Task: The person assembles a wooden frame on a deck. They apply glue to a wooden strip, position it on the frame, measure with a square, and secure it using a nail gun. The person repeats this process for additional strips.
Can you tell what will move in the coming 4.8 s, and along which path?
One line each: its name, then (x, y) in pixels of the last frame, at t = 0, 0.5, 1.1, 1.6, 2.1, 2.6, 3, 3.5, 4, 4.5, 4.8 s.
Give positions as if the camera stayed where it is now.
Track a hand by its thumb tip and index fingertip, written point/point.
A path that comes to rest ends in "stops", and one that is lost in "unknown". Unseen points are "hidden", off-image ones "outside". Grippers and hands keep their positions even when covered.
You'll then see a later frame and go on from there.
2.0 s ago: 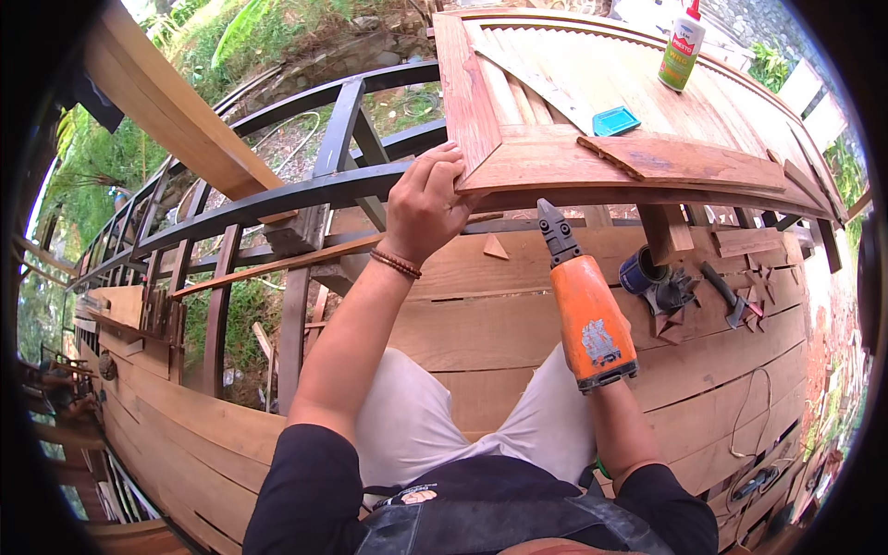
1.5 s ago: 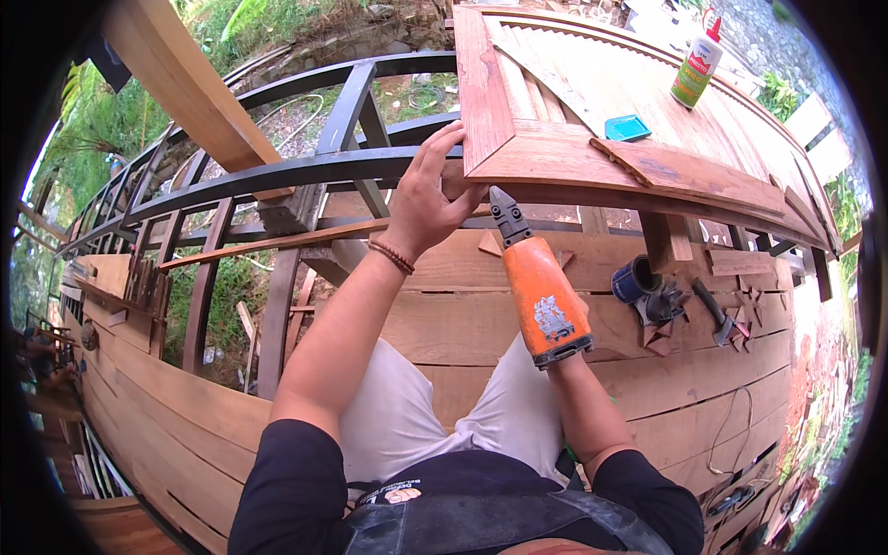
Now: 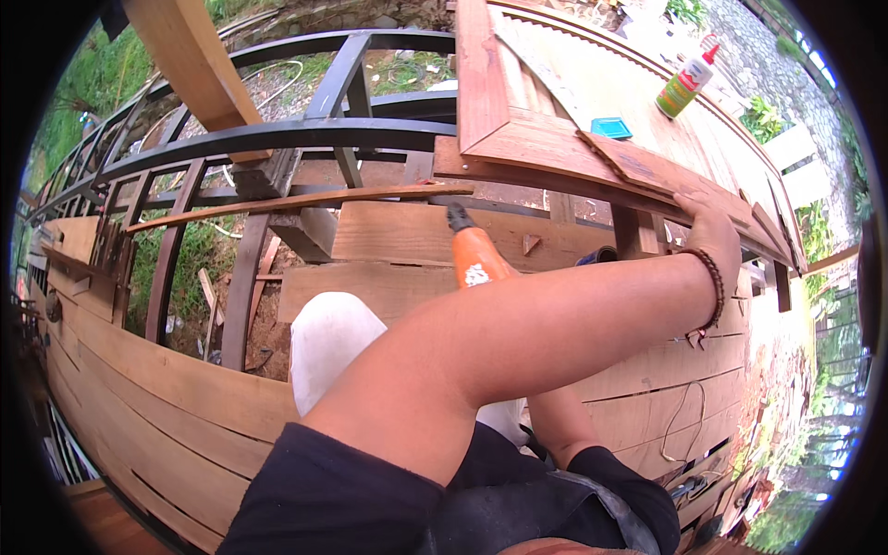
orange pneumatic nail gun: (477, 255) (451, 255) (495, 237) (487, 230) (485, 227) (494, 223) (489, 224) (532, 310) (583, 352) (607, 388) (606, 402)
left hand: (702, 274)/(704, 235) (580, 153)/(571, 117) (581, 170)/(573, 132) (580, 188)/(577, 143) unknown
right hand: (467, 295)/(476, 262) (465, 266)/(447, 227) (545, 263)/(498, 218) (538, 251)/(495, 211) (525, 243)/(491, 207) (518, 240)/(493, 206) (507, 238)/(490, 206) (492, 281)/(510, 260) (578, 373)/(582, 368) (587, 403)/(607, 391) (583, 399)/(599, 388)

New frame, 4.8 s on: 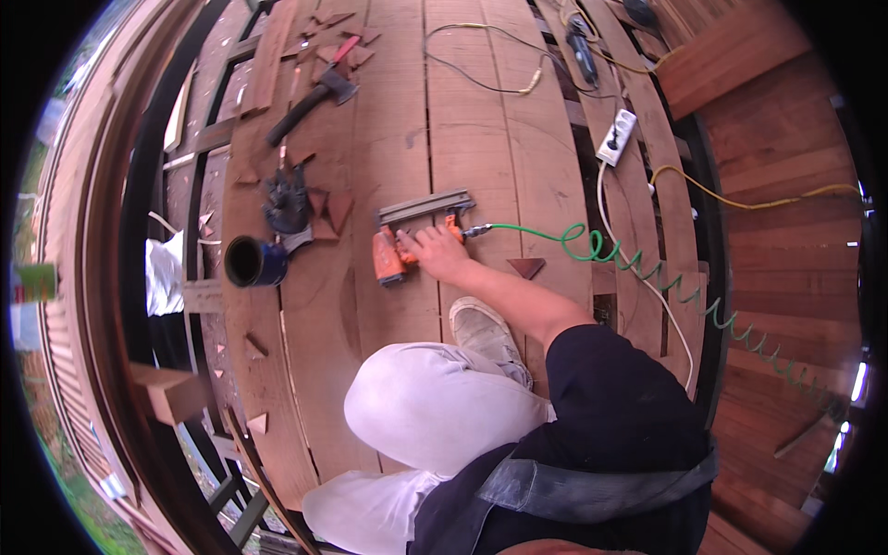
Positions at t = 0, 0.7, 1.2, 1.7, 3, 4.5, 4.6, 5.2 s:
orange pneumatic nail gun: (416, 240) (364, 304) stops
left hand: (131, 523)/(134, 515) (145, 537)/(156, 529) (135, 508)/(153, 512) (139, 506)/(145, 500) (148, 497)/(174, 511) (161, 504)/(164, 518) (159, 501)/(155, 513) outside
right hand: (419, 252)/(403, 232) (254, 266)/(253, 269) (257, 229)/(256, 231) (247, 208)/(240, 205) outside/(216, 543) (48, 261)/(40, 256) (45, 280)/(34, 264) unknown

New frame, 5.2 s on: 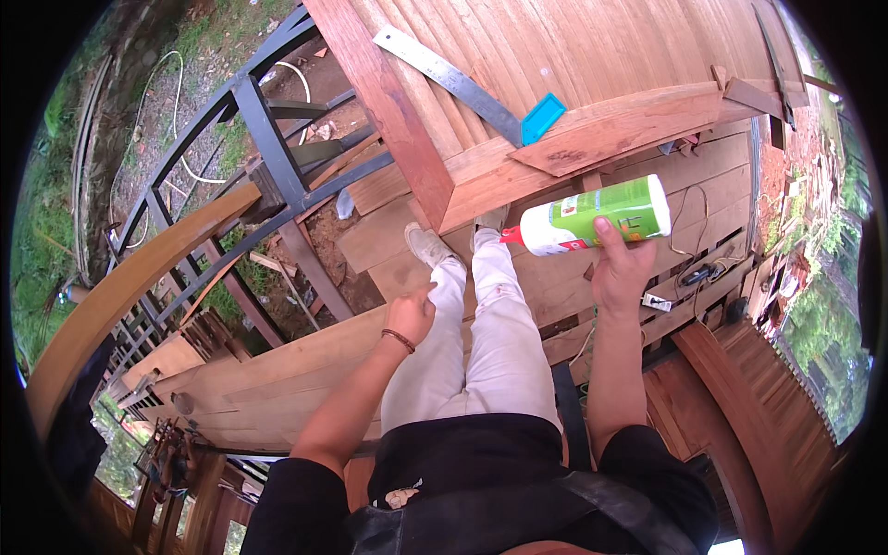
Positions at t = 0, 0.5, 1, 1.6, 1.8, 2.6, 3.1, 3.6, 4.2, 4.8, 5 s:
green and white glue bottle with red nozzle: (591, 218) (564, 217) (574, 205) (601, 226) (546, 216) (529, 220) (531, 222) (532, 224) (525, 232) (520, 241) (521, 242)
left hand: (430, 307)/(433, 292) (436, 271)/(440, 261) (417, 214)/(416, 202) (418, 160)/(395, 88) (417, 138)/(397, 85) (411, 125)/(400, 89) (416, 136)/(401, 87) (416, 137)/(401, 88) unknown
right hand: (620, 226)/(640, 200) (584, 212)/(593, 193) (611, 198)/(604, 183) (585, 246)/(634, 206) (541, 227)/(579, 193) (518, 232)/(555, 191) (520, 234)/(553, 192) (523, 236)/(555, 197) (518, 245)/(546, 206) (511, 254)/(540, 214) (511, 256)/(540, 219)

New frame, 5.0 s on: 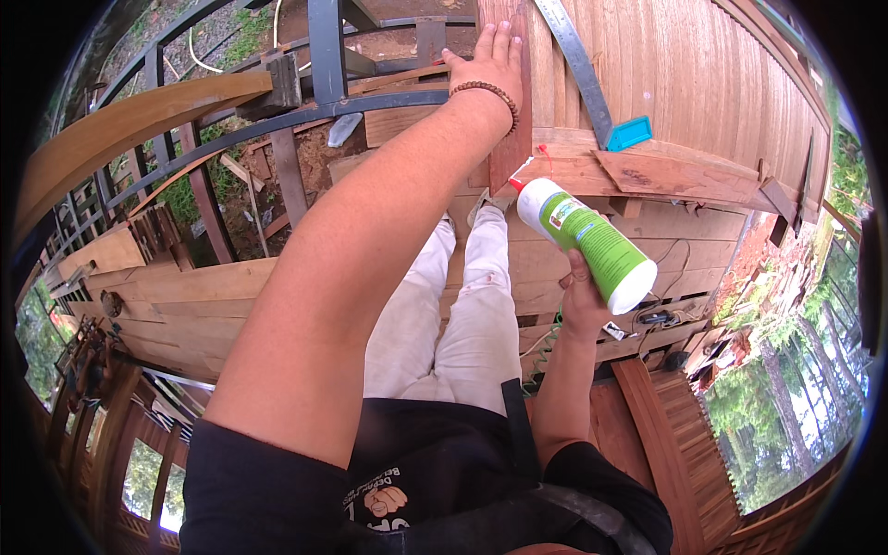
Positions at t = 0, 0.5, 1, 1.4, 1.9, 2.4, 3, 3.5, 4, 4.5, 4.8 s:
green and white glue bottle with red nozzle: (584, 240) (577, 246) (600, 230) (598, 230) (672, 248) outside hidden hidden hidden hidden outside
right hand: (569, 250)/(607, 226) (561, 255)/(600, 230) (586, 239)/(626, 221) (585, 237)/(624, 221) (676, 269)/(704, 253) outside unknown

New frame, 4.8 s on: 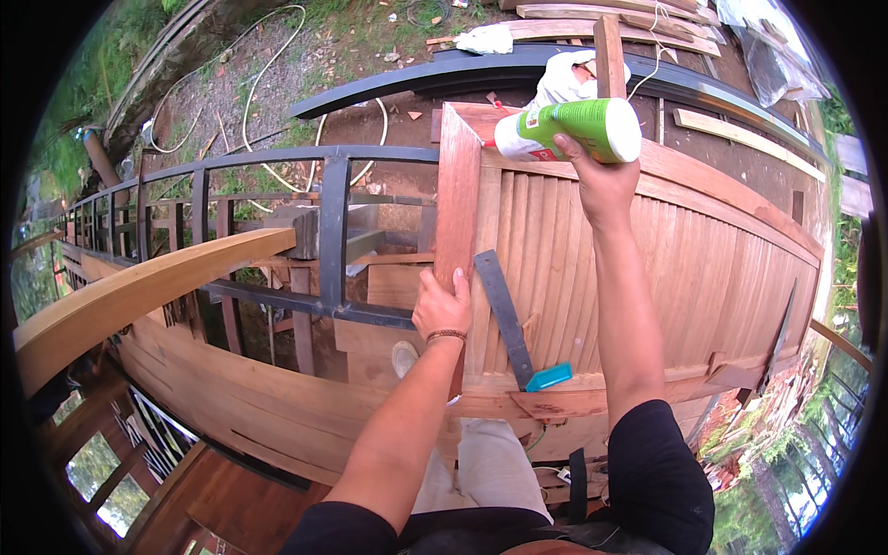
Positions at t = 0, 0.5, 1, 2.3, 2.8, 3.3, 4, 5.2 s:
green and white glue bottle with red nozzle: (565, 132) (678, 293) (687, 322) hidden hidden hidden hidden (692, 311)
left hand: (457, 271)/(429, 270) (448, 270)/(418, 273) (448, 263)/(416, 267) (445, 240)/(406, 241) (425, 225)/(401, 224) (413, 231)/(397, 227) (440, 244)/(409, 236) (464, 257)/(434, 260)
right hand: (564, 141)/(582, 118) (666, 299)/(669, 266) (662, 301)/(668, 294) (467, 439)/(474, 433) (559, 368)/(557, 365) (579, 345)/(577, 342) (596, 362)/(595, 360) (456, 403)/(463, 388)

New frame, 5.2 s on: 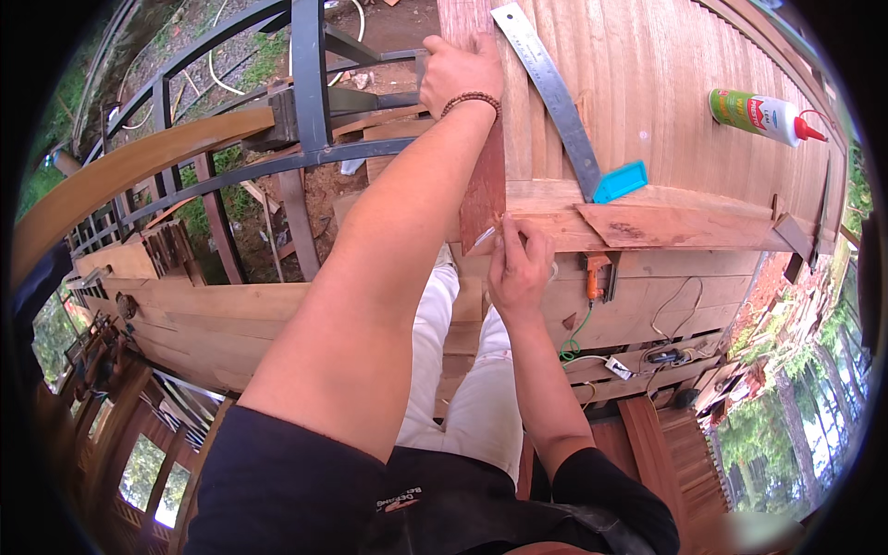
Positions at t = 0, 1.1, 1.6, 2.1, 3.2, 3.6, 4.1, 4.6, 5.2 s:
left hand: (479, 38)/(441, 54) (482, 38)/(442, 55) (481, 37)/(441, 56) (479, 40)/(438, 57) (475, 40)/(431, 57) (475, 32)/(427, 56) (434, 20)/(412, 40) (365, 28)/(357, 37) (410, 38)/(378, 54)
right hand: (497, 244)/(504, 217) (462, 257)/(498, 224) (464, 264)/(491, 226) (446, 275)/(478, 233) (412, 284)/(415, 232) (442, 276)/(438, 242) (583, 224)/(586, 218) (608, 167)/(609, 162) (607, 177)/(607, 174)

